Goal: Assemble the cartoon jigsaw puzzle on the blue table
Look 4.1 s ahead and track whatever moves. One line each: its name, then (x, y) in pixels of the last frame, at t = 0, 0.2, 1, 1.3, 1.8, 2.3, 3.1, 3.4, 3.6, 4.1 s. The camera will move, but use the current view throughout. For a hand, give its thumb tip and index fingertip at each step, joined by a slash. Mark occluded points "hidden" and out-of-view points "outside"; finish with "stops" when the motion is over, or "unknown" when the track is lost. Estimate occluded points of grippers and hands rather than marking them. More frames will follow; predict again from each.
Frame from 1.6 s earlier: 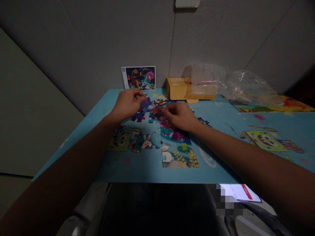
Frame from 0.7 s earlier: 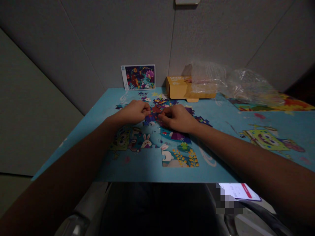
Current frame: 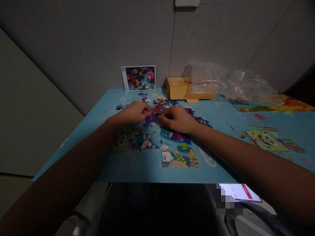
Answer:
left hand: (150, 114)/(148, 117) (149, 115)/(147, 118) (147, 127)/(146, 125) (146, 129)/(146, 125) (151, 128)/(144, 125) (153, 126)/(144, 123) (153, 125)/(144, 123) (152, 127)/(144, 124) (150, 134)/(145, 126) (150, 135)/(145, 128)

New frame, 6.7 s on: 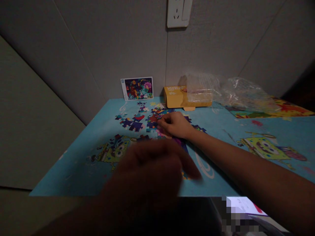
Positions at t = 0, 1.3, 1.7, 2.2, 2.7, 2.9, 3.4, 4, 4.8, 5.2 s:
left hand: (159, 180)/(161, 180) (144, 147)/(143, 134) (153, 130)/(147, 129) (143, 113)/(139, 113) (146, 115)/(146, 106) (153, 123)/(157, 108) (144, 113)/(149, 105) (132, 114)/(133, 107) (136, 113)/(136, 115) (149, 111)/(141, 109)
right hand: (159, 122)/(166, 130) (179, 115)/(185, 115) (179, 110)/(181, 112) (175, 115)/(175, 114) (168, 114)/(166, 109) (160, 120)/(154, 115) (163, 120)/(165, 113) (169, 114)/(169, 105) (163, 116)/(161, 112) (164, 115)/(162, 112)

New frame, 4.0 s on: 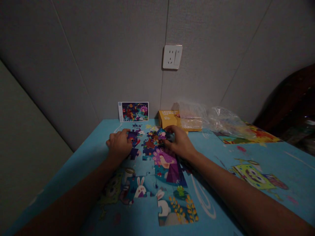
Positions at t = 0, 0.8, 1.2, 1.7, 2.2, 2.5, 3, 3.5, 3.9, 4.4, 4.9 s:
purple and white rabbit puzzle piece: (138, 132) (138, 132) (140, 133) (144, 144) (144, 186) (147, 198) (149, 212) stops
left hand: (128, 139)/(129, 131) (132, 137)/(132, 138) (145, 134)/(137, 131) (147, 140)/(144, 136) (146, 158)/(140, 168) (147, 165)/(137, 174) (148, 166)/(144, 172) stops
right hand: (165, 139)/(165, 131) (160, 142)/(158, 137) (161, 141)/(159, 137) (154, 150)/(152, 144) (147, 182)/(161, 185) (149, 195)/(142, 190) (149, 204)/(144, 202) (153, 208)/(149, 206) (155, 184)/(152, 188) (158, 193)/(154, 198) (164, 155)/(166, 154)

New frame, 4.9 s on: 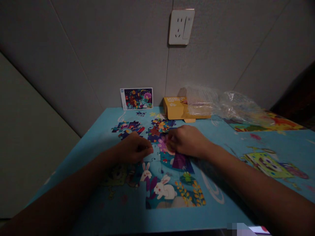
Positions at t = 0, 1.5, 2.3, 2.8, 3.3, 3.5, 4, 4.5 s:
dark purple and red puzzle piece: hidden hidden hidden hidden hidden (190, 137) (184, 129) (167, 138)
left hand: (152, 151)/(148, 158) (163, 161)/(172, 151) (157, 143)/(162, 138) (154, 137)/(159, 132) (154, 140)/(160, 136) (155, 141)/(160, 137) (156, 142)/(161, 138) (157, 144)/(163, 138)
right hand: (170, 141)/(172, 141) (158, 133)/(160, 137) (183, 132)/(186, 129) (180, 132)/(188, 128) (180, 132)/(189, 131) (180, 132)/(189, 133) (179, 121)/(187, 128) (165, 133)/(173, 139)

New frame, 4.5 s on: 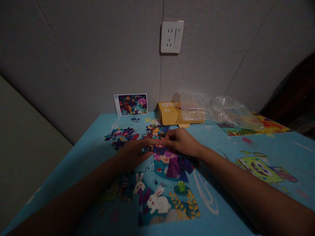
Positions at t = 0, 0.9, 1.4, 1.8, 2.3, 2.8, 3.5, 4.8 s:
dark purple and red puzzle piece: (160, 147) (163, 148) (175, 133) (180, 136) (182, 137) (184, 138) stops
left hand: (151, 153)/(157, 146) (150, 153)/(157, 153) (145, 144)/(150, 141) (135, 138)/(135, 131) (133, 136)/(126, 134) (131, 136)/(127, 133) (145, 152)/(152, 141) (123, 134)/(113, 137)
right hand: (159, 141)/(167, 147) (162, 138)/(166, 140) (180, 126)/(177, 127) (183, 132)/(182, 127) (174, 132)/(170, 132) (161, 141)/(158, 131) (157, 149)/(155, 138) (167, 132)/(170, 133)

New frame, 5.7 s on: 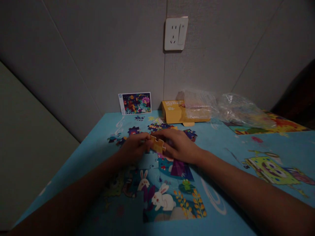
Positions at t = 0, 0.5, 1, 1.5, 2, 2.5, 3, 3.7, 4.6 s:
teal puzzle piece with pink flower: (157, 145) (155, 151) (156, 152) (156, 153) (155, 156) (153, 163) (139, 209) (138, 209) (133, 208)
left hand: (152, 141)/(149, 149) (152, 138)/(156, 143) (155, 154)/(155, 147) (156, 155)/(155, 148) (156, 155)/(154, 150) (154, 143)/(153, 151) (158, 147)/(153, 155) (157, 149)/(153, 157) (158, 150)/(153, 157)
right hand: (161, 142)/(153, 137) (158, 144)/(162, 148) (158, 145)/(166, 151) (157, 147)/(168, 154) (158, 150)/(167, 155) (157, 159)/(166, 164) (142, 200)/(147, 197) (156, 205)/(142, 201) (154, 198)/(143, 205)

